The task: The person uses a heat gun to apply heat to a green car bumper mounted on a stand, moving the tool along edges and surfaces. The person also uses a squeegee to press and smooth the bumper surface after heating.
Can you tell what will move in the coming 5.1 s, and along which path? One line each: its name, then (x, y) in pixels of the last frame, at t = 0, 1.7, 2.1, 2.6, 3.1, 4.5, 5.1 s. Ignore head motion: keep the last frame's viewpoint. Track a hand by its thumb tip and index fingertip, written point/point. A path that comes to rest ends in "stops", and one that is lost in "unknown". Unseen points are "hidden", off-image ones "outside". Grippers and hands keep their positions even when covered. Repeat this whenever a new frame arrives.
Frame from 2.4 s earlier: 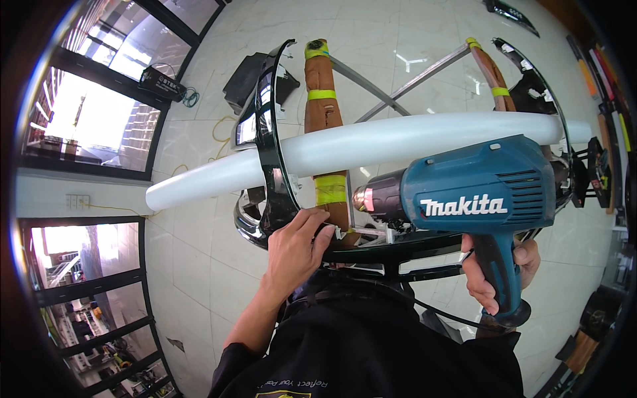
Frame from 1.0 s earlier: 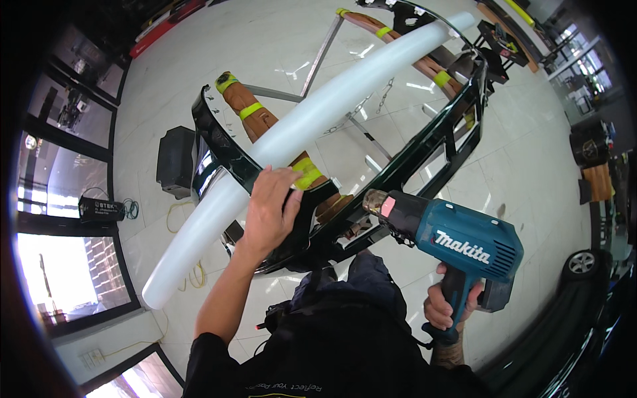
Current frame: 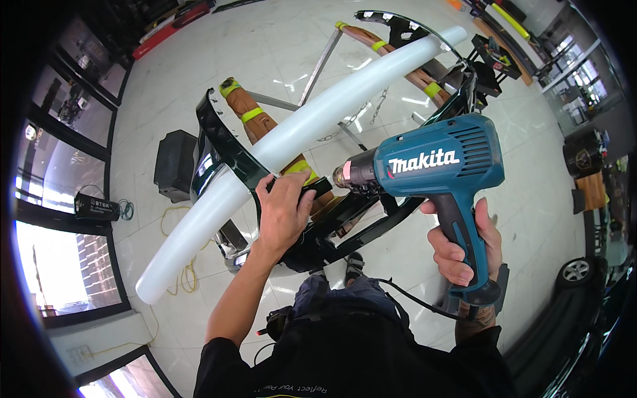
teal Makita heat gun: (433, 165) (438, 204) (495, 217) (492, 204) (438, 212) (409, 297) (389, 309)
left hand: (312, 197)/(307, 174) (315, 190)/(308, 175) (324, 190)/(312, 178) (327, 190)/(311, 183) (246, 219)/(241, 200) (267, 267)/(260, 242) (268, 276)/(262, 253)
right hand: (482, 193)/(421, 205) (477, 232)/(425, 235) (515, 254)/(482, 235) (515, 246)/(476, 223) (480, 249)/(425, 242) (426, 336)/(391, 309) (402, 345)/(371, 319)

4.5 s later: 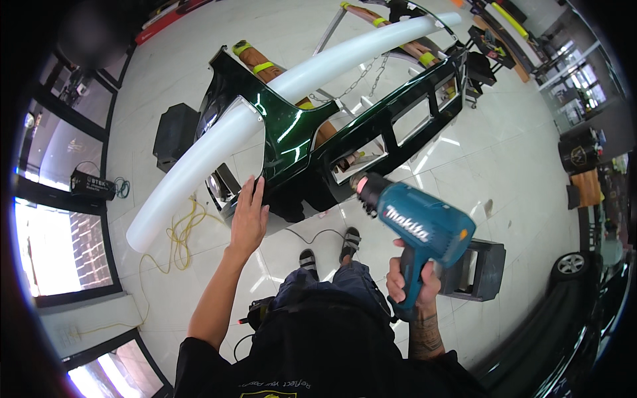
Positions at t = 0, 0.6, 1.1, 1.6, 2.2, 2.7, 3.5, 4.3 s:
teal Makita heat gun: (413, 222) (393, 241) (404, 221) (425, 215) (456, 221) (458, 219) (463, 223) (467, 224)
left hand: (265, 208)/(260, 179) (264, 220)/(261, 191) (315, 165)/(327, 133) (308, 163)/(316, 121) (305, 166)/(309, 133) (305, 170)/(309, 128) (293, 199)/(316, 171) (297, 179)/(312, 166)
right hand: (436, 265)/(395, 240) (409, 282)/(373, 256) (424, 254)/(384, 241) (441, 252)/(410, 232) (466, 256)/(443, 234) (466, 253)/(445, 232) (471, 258)/(449, 235) (471, 259)/(453, 236)

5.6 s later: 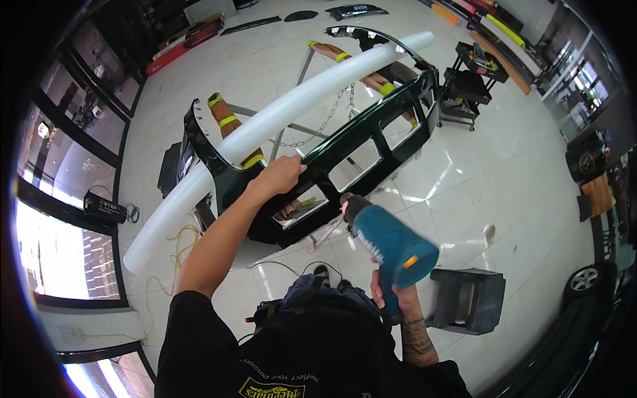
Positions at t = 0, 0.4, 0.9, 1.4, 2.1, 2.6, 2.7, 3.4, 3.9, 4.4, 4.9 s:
teal Makita heat gun: (388, 242) (330, 266) (332, 265) (346, 266) (454, 215) (450, 186) (439, 181) (410, 183) (407, 183) (450, 188) (469, 189)
left hand: (304, 168)/(294, 166) (313, 163)/(300, 165) (311, 170)/(303, 159) (309, 231)/(308, 214) (334, 217)/(325, 206) (315, 211)/(312, 202) (310, 191)/(306, 177) (298, 153)/(298, 145) (318, 164)/(315, 144) (316, 177)/(308, 152) (311, 178)/(309, 148)
right hand: (397, 283)/(373, 260) (345, 303)/(340, 274) (345, 302)/(347, 276) (367, 299)/(362, 274) (473, 251)/(459, 243) (479, 216)/(440, 212) (470, 206)/(430, 207) (438, 208)/(404, 206) (434, 209)/(399, 206) (468, 228)/(438, 208) (482, 229)/(456, 207)

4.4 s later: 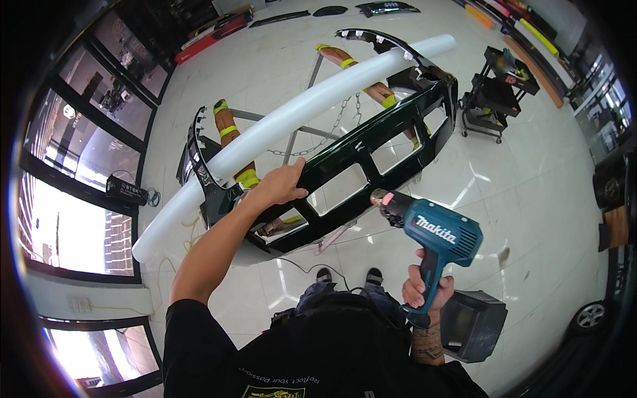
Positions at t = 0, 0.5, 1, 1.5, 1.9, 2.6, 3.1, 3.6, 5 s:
teal Makita heat gun: (436, 229) (458, 232) (463, 233) (465, 234) (459, 241) (336, 253) (333, 247) (371, 252) (445, 267)
left hand: (303, 196)/(298, 170) (299, 196)/(298, 166) (306, 209)/(302, 156) (284, 209)/(301, 202) (320, 183)/(334, 145) (350, 142)/(350, 125) (350, 143)/(359, 122) (352, 151)/(359, 123) (344, 168)/(358, 119)
right hand: (447, 277)/(418, 249) (464, 280)/(439, 250) (468, 281)/(444, 250) (469, 282)/(446, 250) (461, 283)/(439, 258) (355, 294)/(357, 256) (343, 290)/(354, 255) (376, 293)/(388, 259) (442, 306)/(445, 281)

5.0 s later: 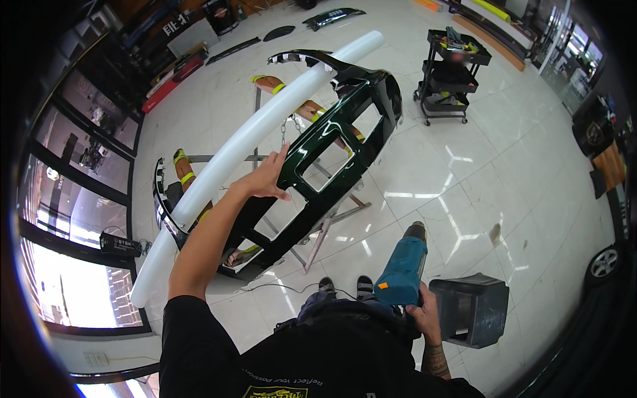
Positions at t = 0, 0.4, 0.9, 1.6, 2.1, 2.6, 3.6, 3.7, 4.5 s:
teal Makita heat gun: (404, 267) (402, 264) (336, 273) (247, 215) (199, 234) (223, 218) (129, 274) (119, 282) (84, 298)
left hand: (286, 192)/(287, 143) (288, 190)/(287, 143) (277, 189)/(273, 156) (266, 259)/(275, 232) (184, 271)/(207, 257) (213, 251)/(234, 241) (151, 318)/(152, 285) (148, 324)/(146, 293) (120, 334)/(111, 317)
right hand: (407, 307)/(409, 280) (404, 307)/(407, 278) (351, 315)/(351, 287) (342, 200)/(341, 193) (345, 200)/(350, 182) (343, 195)/(342, 173) (319, 204)/(328, 190) stops

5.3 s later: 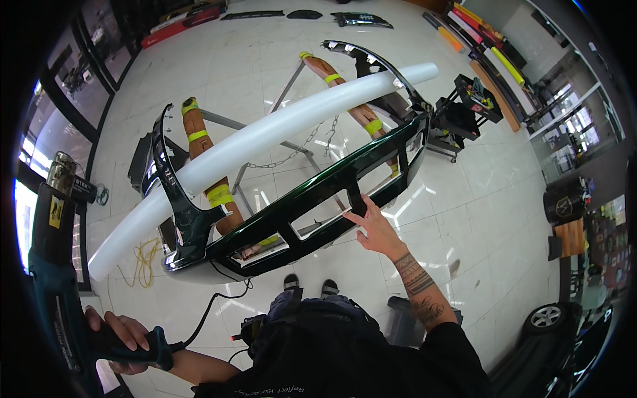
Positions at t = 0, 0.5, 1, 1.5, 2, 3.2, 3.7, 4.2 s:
teal Makita heat gun: (58, 297) (55, 299) (51, 300) (207, 264) (468, 195) (416, 210) (450, 216) (458, 214)
left hand: (119, 360)/(93, 320) (114, 359)/(88, 322) (117, 360)/(90, 322) (228, 323)/(235, 284) (357, 188)/(353, 169) (351, 161)/(344, 149) (336, 180)/(339, 149) (334, 184)/(338, 151)
right hand: (360, 232)/(348, 213) (365, 223)/(350, 210) (362, 220)/(350, 208) (337, 275)/(333, 241) (479, 227)/(451, 211) (434, 234)/(407, 228) (462, 250)/(439, 229) (468, 246)/(445, 226)

